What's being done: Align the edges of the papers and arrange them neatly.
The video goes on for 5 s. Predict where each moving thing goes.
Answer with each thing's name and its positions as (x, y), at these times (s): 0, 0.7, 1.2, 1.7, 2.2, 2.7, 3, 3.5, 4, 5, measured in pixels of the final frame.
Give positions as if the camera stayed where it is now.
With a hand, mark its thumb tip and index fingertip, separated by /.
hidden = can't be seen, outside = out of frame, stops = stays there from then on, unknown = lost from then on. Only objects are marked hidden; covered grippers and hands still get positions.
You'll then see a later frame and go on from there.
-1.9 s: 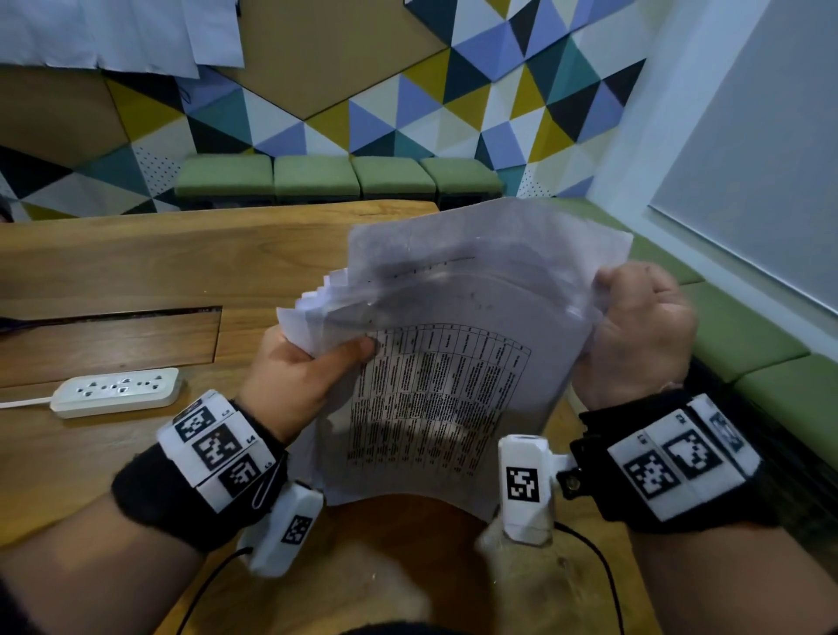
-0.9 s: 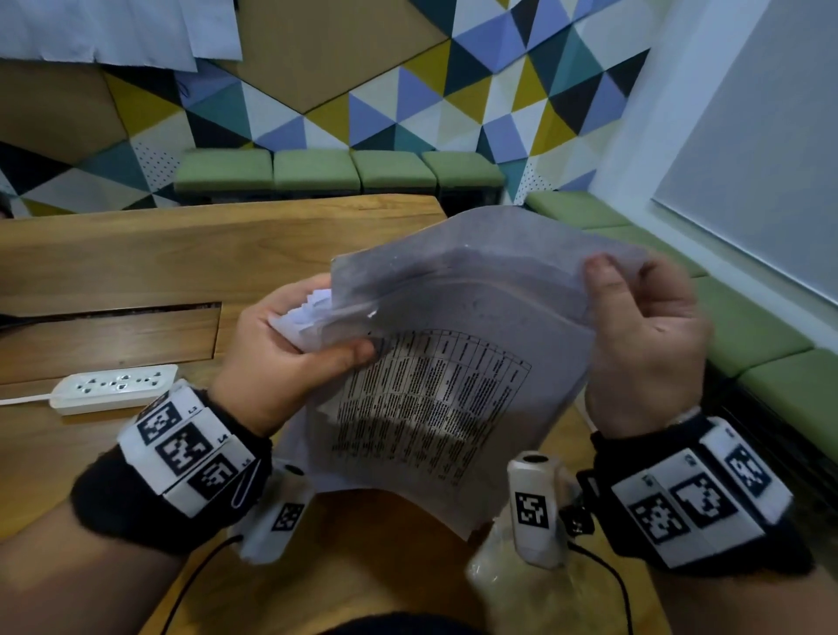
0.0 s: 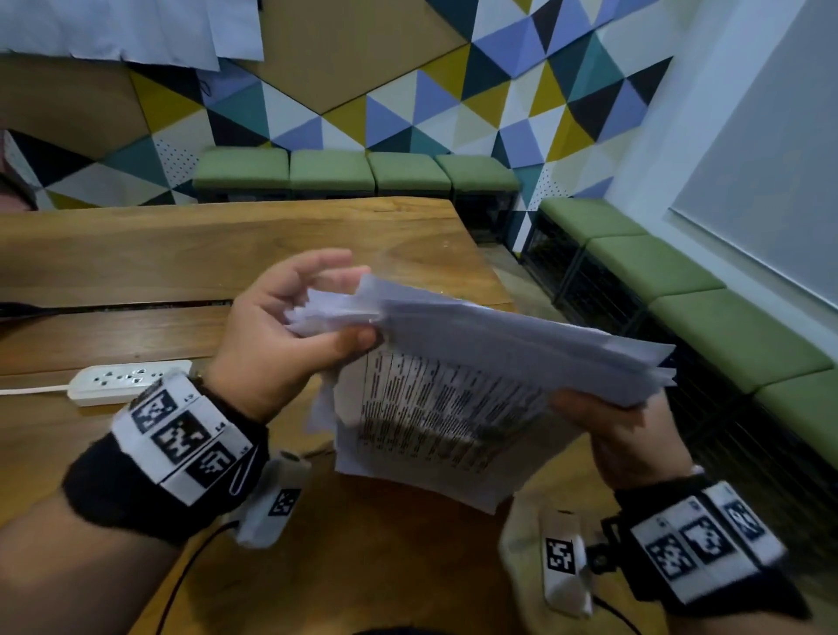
stack of printed white papers: (458, 390) (472, 364) (464, 376) (453, 395) (450, 393) (454, 378) (461, 371) (456, 399) (454, 409) (465, 400)
left hand: (371, 341)/(358, 262) (393, 355)/(368, 262) (401, 363)/(387, 352) (371, 281)/(374, 279) (368, 334)/(356, 258) (408, 370)/(398, 313) (397, 348)/(398, 307) (384, 355)/(382, 330) (399, 353)/(373, 262) (410, 375)/(401, 347)
right hand: (554, 417)/(560, 349) (576, 326)/(579, 314) (546, 364)/(569, 332) (608, 304)/(610, 307) (545, 325)/(560, 314) (571, 276)/(572, 273) (651, 289)/(639, 295) (559, 373)/(591, 319) (614, 326)/(604, 310) (549, 352)/(601, 315)

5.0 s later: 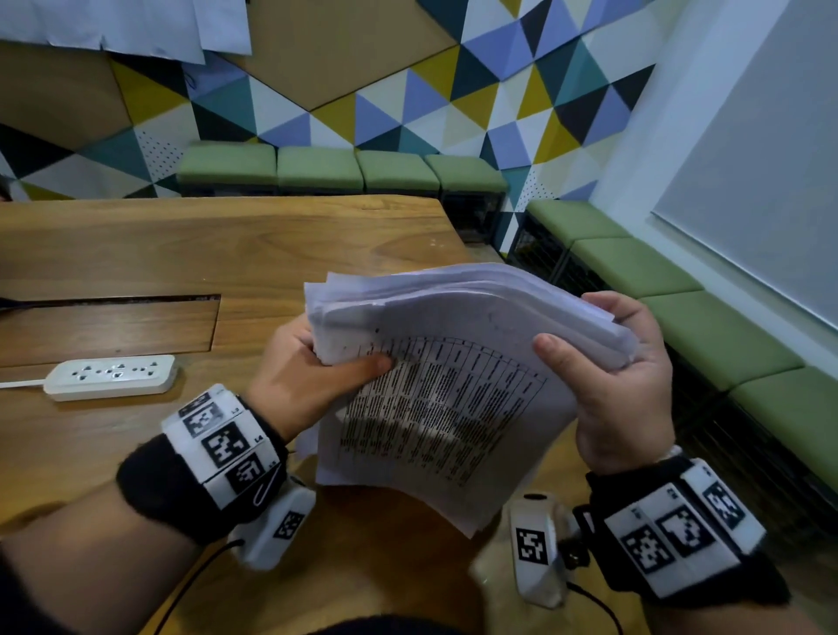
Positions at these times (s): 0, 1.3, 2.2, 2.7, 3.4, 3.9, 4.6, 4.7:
stack of printed white papers: (448, 390) (452, 367) (432, 404) (428, 419) stops
left hand: (395, 366)/(386, 338) (304, 372)/(303, 328) (332, 394)/(314, 355) (306, 347)/(299, 351) (347, 408)/(328, 365) (350, 418)/(334, 374) (310, 359)/(315, 349) (321, 358)/(308, 340)
right hand: (530, 343)/(579, 307) (594, 344)/(594, 320) (532, 426)/(553, 407) (583, 377)/(566, 376) (525, 411)/(557, 388) (527, 441)/(545, 422) (577, 385)/(577, 399) (572, 382)/(580, 391)

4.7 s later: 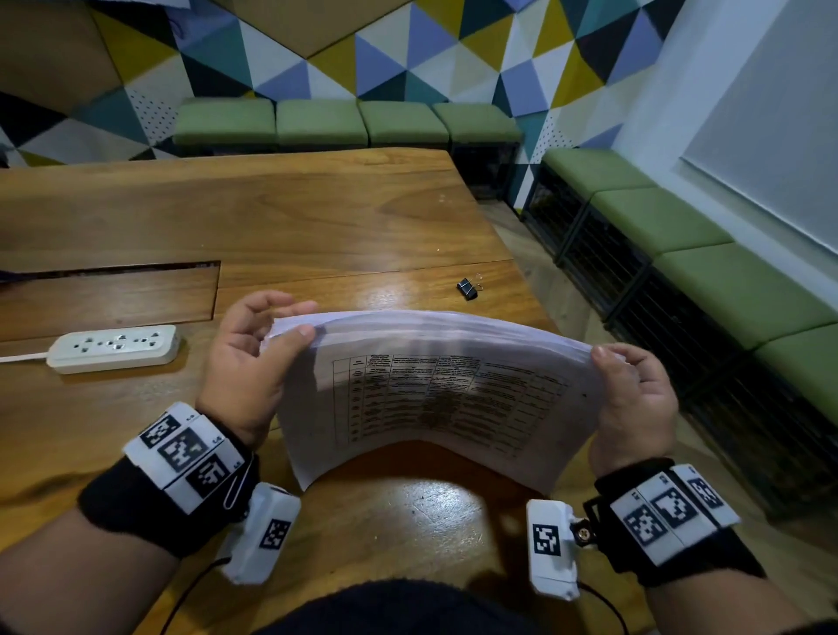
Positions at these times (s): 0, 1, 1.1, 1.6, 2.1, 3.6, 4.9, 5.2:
left hand: (316, 327)/(302, 307) (312, 321)/(301, 328) (306, 322)/(296, 331) (291, 312)/(271, 304) (329, 385)/(302, 345) (335, 363)/(318, 343) (342, 385)/(341, 359) (303, 349)/(309, 330)
right hand: (595, 347)/(604, 356) (602, 352)/(609, 352) (609, 350)/(615, 350) (558, 378)/(589, 352) (560, 406)/(574, 368) (539, 390)/(599, 355) (553, 400)/(571, 384) (601, 375)/(596, 369)

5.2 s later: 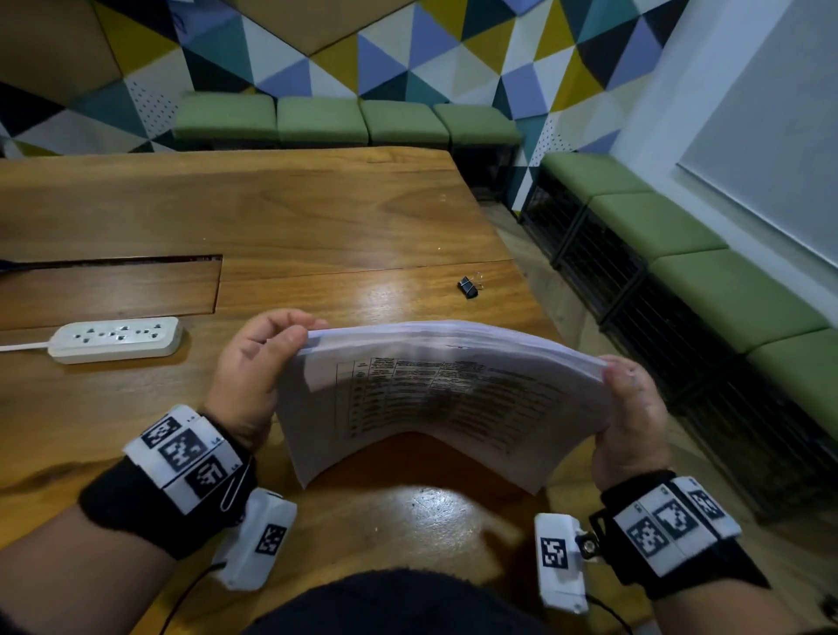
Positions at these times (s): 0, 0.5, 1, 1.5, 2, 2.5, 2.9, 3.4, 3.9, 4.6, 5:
stack of printed white papers: (439, 390) (439, 381) (436, 379) (417, 376) (459, 306) (458, 353) (461, 353) (457, 355) (448, 316) (464, 334) (462, 336)
left hand: (313, 338)/(316, 321) (309, 311)/(309, 306) (298, 308)/(314, 308) (438, 321)/(440, 280) (403, 286)/(371, 294) (409, 303)/(393, 224) (416, 282)/(408, 233) (424, 303)/(406, 233) (362, 177)/(375, 162) (409, 316)/(393, 240) (421, 281)/(415, 224)
right hand: (602, 371)/(597, 365) (588, 350)/(594, 348) (585, 346)/(601, 340) (493, 334)/(500, 320) (574, 281)/(594, 253) (606, 265)/(598, 252) (623, 233)/(633, 236) (607, 251)/(635, 239) (531, 319)/(532, 278) (571, 282)/(653, 234) (586, 262)/(589, 224)

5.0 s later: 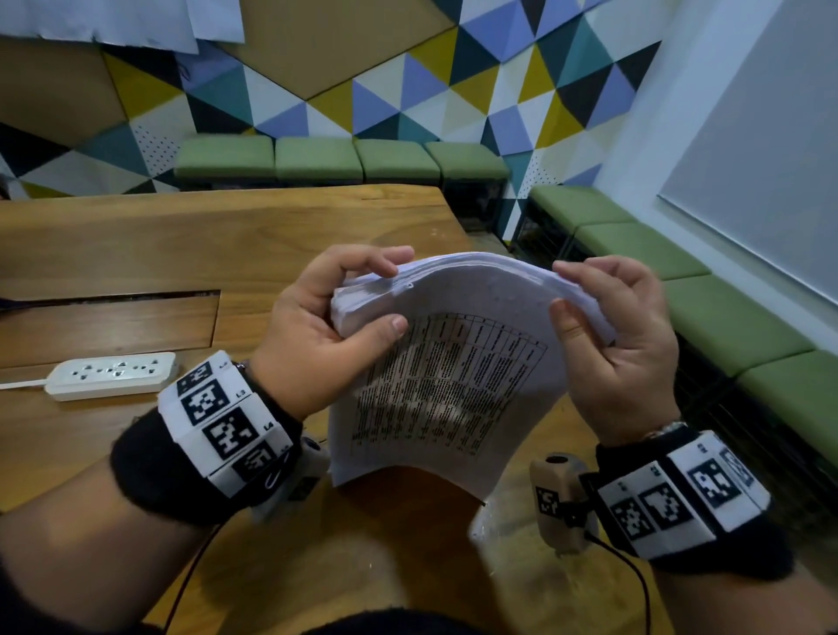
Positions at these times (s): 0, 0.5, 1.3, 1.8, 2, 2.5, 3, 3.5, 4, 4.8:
stack of printed white papers: (448, 371) (457, 354) (455, 360) (456, 362) (468, 348) (462, 386) (457, 387) (468, 350) (454, 387) (458, 421)
left hand: (408, 320)/(402, 271) (409, 310)/(404, 272) (394, 247)/(389, 240) (407, 339)/(404, 346) (415, 341)/(415, 312) (425, 349)/(415, 281) (412, 327)/(409, 297) (427, 303)/(411, 278) (416, 347)/(402, 318) (334, 428)/(311, 414)
right hand: (560, 299)/(562, 265) (533, 311)/(545, 300) (541, 302)/(544, 295) (501, 363)/(514, 349) (527, 364)/(545, 342) (536, 336)/(570, 321) (588, 280)/(585, 300) (551, 305)/(569, 295) (526, 329)/(542, 319) (552, 359)/(566, 351)

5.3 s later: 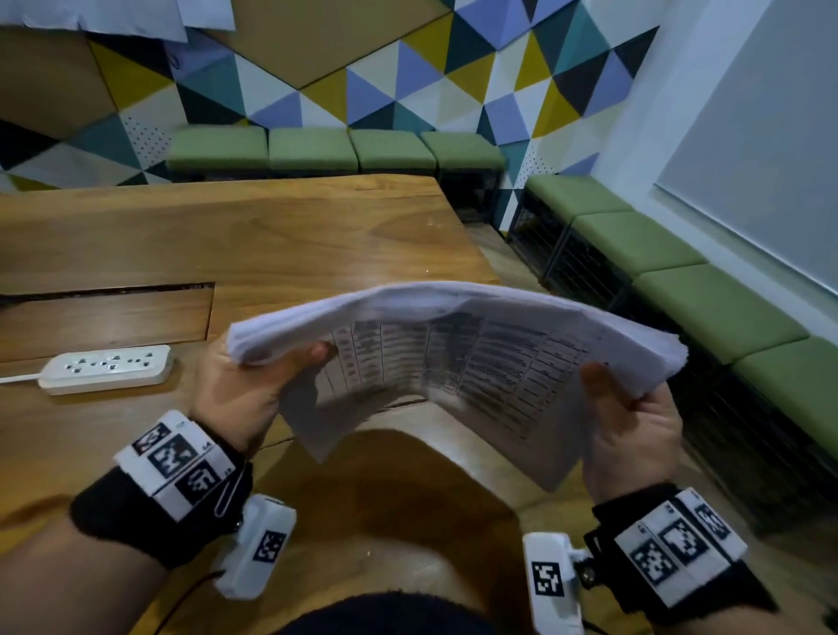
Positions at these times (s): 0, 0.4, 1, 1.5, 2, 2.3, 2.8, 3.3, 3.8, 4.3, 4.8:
stack of printed white papers: (452, 360) (438, 405) (430, 400) (430, 393) (422, 398) (438, 401) (462, 322) (463, 365) (472, 343) (460, 361) (453, 365)
left hand: (326, 354)/(326, 320) (337, 402)/(324, 368) (315, 329)/(313, 342) (335, 377)/(309, 350) (394, 363)/(383, 286) (407, 334)/(407, 335) (345, 306)/(365, 306) (399, 314)/(389, 242) (431, 298)/(433, 270) (408, 308)/(397, 288) (411, 356)/(404, 330)
right hand: (598, 378)/(598, 354) (550, 395)/(565, 384) (581, 362)/(575, 363) (540, 402)/(558, 378) (518, 386)/(530, 380) (521, 370)/(535, 361) (550, 325)/(562, 294) (563, 303)/(588, 297) (532, 321)/(546, 302) (548, 304)/(561, 290) (509, 349)/(528, 318)

